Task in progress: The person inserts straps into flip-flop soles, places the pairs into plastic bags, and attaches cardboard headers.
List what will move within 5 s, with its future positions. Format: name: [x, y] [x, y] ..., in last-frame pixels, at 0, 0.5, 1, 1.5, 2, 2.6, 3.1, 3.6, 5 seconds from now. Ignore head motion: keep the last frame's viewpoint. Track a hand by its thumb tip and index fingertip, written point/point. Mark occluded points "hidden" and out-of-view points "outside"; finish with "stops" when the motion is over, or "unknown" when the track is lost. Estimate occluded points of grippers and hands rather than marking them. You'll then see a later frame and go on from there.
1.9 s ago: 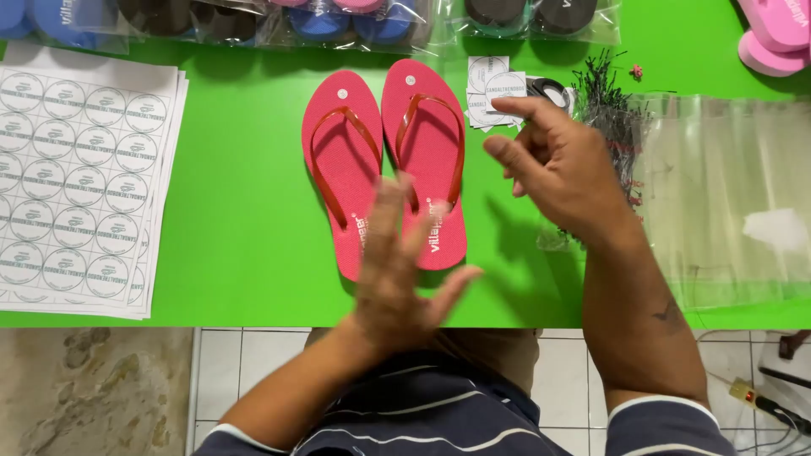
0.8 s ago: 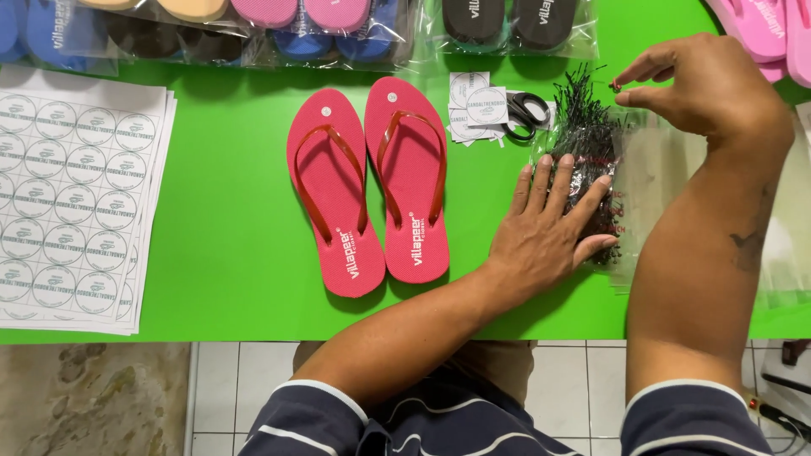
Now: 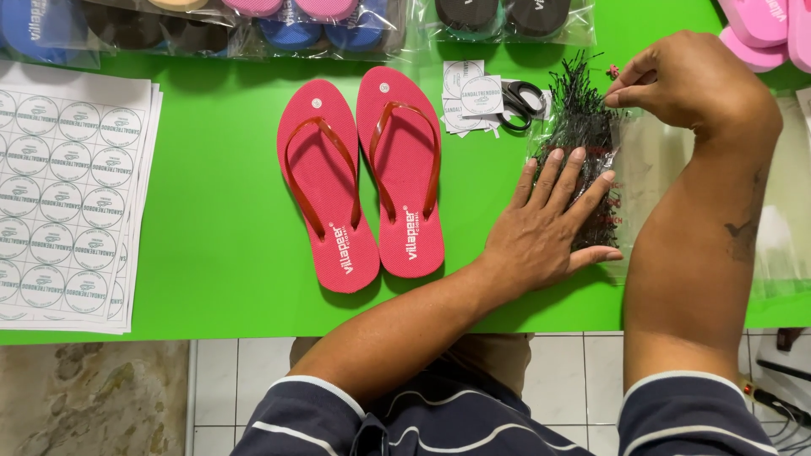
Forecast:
thin black tag string: hidden hidden hidden hidden hidden [615, 77] [624, 70] [627, 40] [419, 130]
left hand: [617, 259]/[610, 175] [619, 264]/[618, 181] [617, 264]/[614, 182] [616, 265]/[614, 183] [618, 262]/[611, 178] [616, 263]/[607, 180] [623, 247]/[599, 166] [621, 248]/[600, 165] [363, 149]/[349, 149]
right hand: [610, 104]/[618, 97] [603, 66]/[614, 71] [590, 93]/[594, 92] [608, 82]/[615, 85] [597, 91]/[604, 91] [624, 65]/[632, 73] [642, 52]/[642, 69] [658, 18]/[652, 54] [462, 119]/[460, 122]

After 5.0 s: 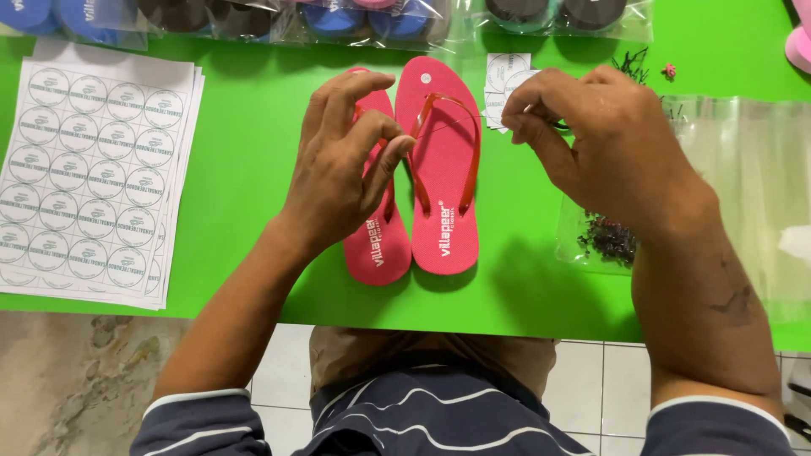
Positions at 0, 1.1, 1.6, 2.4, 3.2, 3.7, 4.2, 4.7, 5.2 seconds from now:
thin black tag string: [469, 124] [412, 161] [405, 158] [406, 151] [410, 153] stops
left hand: [410, 140]/[395, 139] [396, 161]/[384, 151] [388, 165]/[377, 160] [400, 151]/[398, 144] [403, 152]/[404, 141] [402, 154]/[404, 141] [404, 156]/[408, 146] [400, 150]/[403, 146] [404, 156]/[405, 155]
right hand: [515, 115]/[513, 118] [432, 155]/[436, 154] [424, 155]/[430, 155] [433, 156]/[448, 159] [418, 156]/[422, 153] [416, 153]/[421, 152] [414, 154]/[419, 151] [412, 154]/[415, 149] [413, 155]/[417, 155]

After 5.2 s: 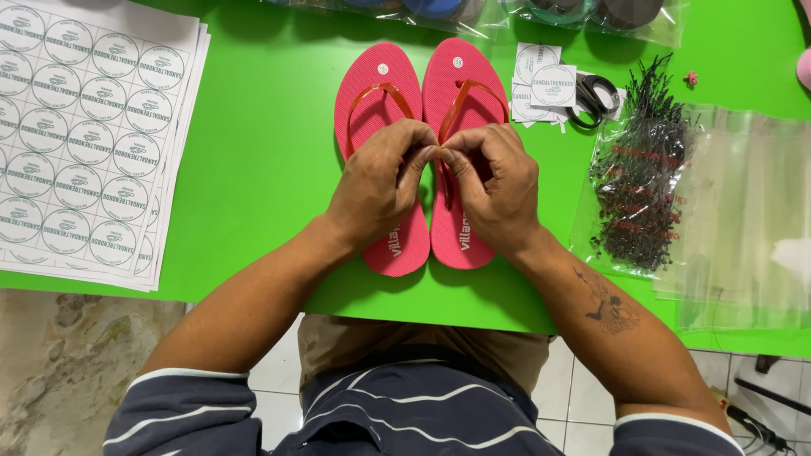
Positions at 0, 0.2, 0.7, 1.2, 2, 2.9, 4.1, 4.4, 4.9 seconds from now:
thin black tag string: [438, 148] [433, 146] [437, 151] [438, 149] [437, 147] [441, 150] [428, 128] [411, 138] [411, 138]
left hand: [434, 147]/[434, 146] [430, 145]/[429, 147] [430, 141]/[431, 144] [434, 145]/[431, 147] [435, 144]/[432, 144] [441, 150]/[433, 154] [410, 118]/[420, 112] [399, 116]/[404, 101] [391, 113]/[396, 92]
right hand: [443, 146]/[447, 147] [436, 148]/[439, 144] [444, 150]/[449, 144] [445, 146]/[445, 152] [442, 150]/[445, 151] [443, 149]/[447, 157] [477, 135]/[486, 122] [495, 125]/[524, 105] [498, 131]/[515, 112]

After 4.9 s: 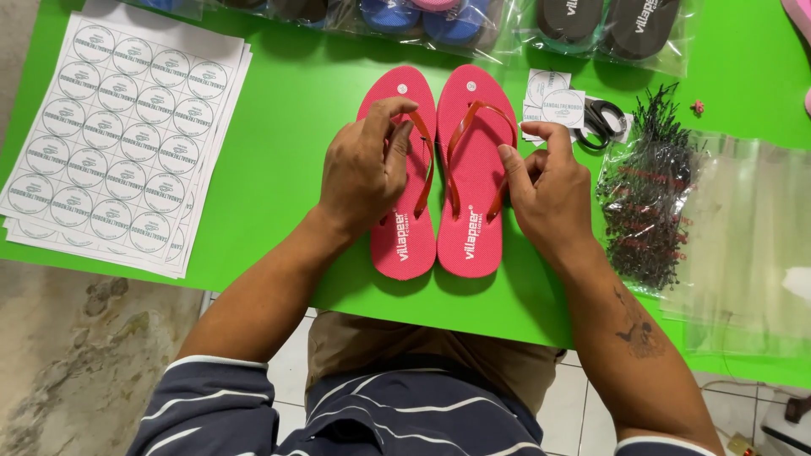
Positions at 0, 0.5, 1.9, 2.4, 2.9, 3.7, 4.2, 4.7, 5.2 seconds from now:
red flip-flop: [400, 171] [396, 172] [397, 158] [390, 147] [410, 22] [420, 45] stops
red flip-flop: [474, 170] [470, 173] [482, 160] [475, 151] [508, 34] [505, 55] stops
left hand: [408, 125]/[414, 106] [459, 173]/[442, 124] [424, 153]/[439, 118] [417, 142]/[430, 108] [450, 18]/outside [493, 141]/[496, 96] [595, 292]/[624, 222] [612, 305]/[639, 233] [612, 306]/[632, 234]
right hand: [507, 146]/[524, 129] [493, 159]/[508, 136] [520, 149]/[526, 128] [522, 149]/[520, 130] [527, 152]/[521, 193] [514, 161]/[522, 189] [723, 223]/[760, 216] [698, 237]/[702, 236] [677, 192]/[732, 201]

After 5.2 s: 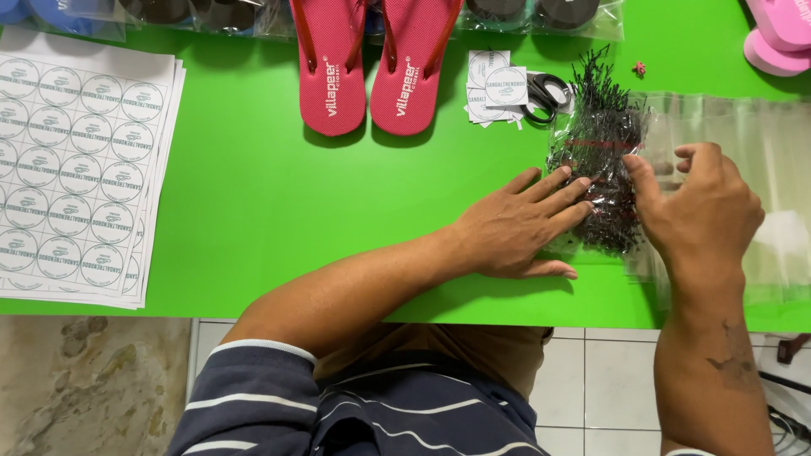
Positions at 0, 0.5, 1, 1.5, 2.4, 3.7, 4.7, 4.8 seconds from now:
clear plastic bag with white header: [735, 200] [743, 202] [742, 202] [749, 204] [676, 208] [498, 173] [324, 215] [324, 215]
left hand: [576, 278]/[588, 205] [575, 280]/[590, 205] [575, 280]/[590, 204] [575, 281]/[589, 206] [568, 184]/[572, 184] [321, 141]/[328, 160] [450, 209]/[399, 126] [418, 203]/[399, 121]
right hand: [629, 157]/[683, 159] [681, 151]/[674, 167] [673, 169]/[678, 175] [680, 158]/[685, 158] [644, 168]/[607, 149] [650, 191]/[647, 198] [433, 256]/[442, 239] [426, 252]/[437, 232]

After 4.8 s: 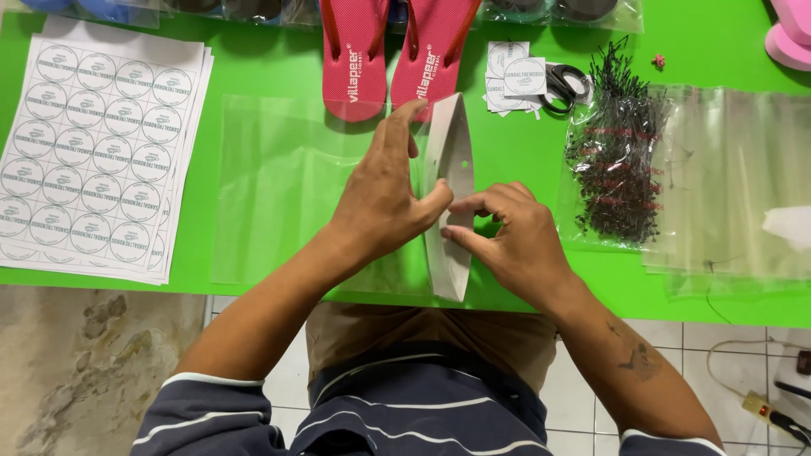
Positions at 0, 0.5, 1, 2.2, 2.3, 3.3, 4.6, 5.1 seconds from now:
red flip-flop: [354, 35] [354, 35] [353, 17] [422, 16] [421, 17] [474, 26] [670, 85] hidden
red flip-flop: [433, 37] [433, 37] [435, 16] [538, 25] [536, 26] [576, 66] [680, 192] hidden
clear plastic bag with white header: [345, 196] [361, 204] [361, 204] [361, 204] [361, 204] [361, 204] [366, 206] [360, 217]
left hand: [437, 184]/[422, 103] [357, 38]/[293, 7] [357, 62]/[334, 54] [451, 109]/[425, 100] [450, 109]/[424, 99] [451, 145]/[452, 120] [471, 150]/[457, 155] [456, 201]/[497, 203]
right hand: [444, 235]/[455, 216] [503, 139]/[512, 134] [430, 69]/[445, 55] [502, 81]/[513, 71] [500, 81]/[511, 71] [694, 12]/[647, 38] [801, 110]/outside unknown

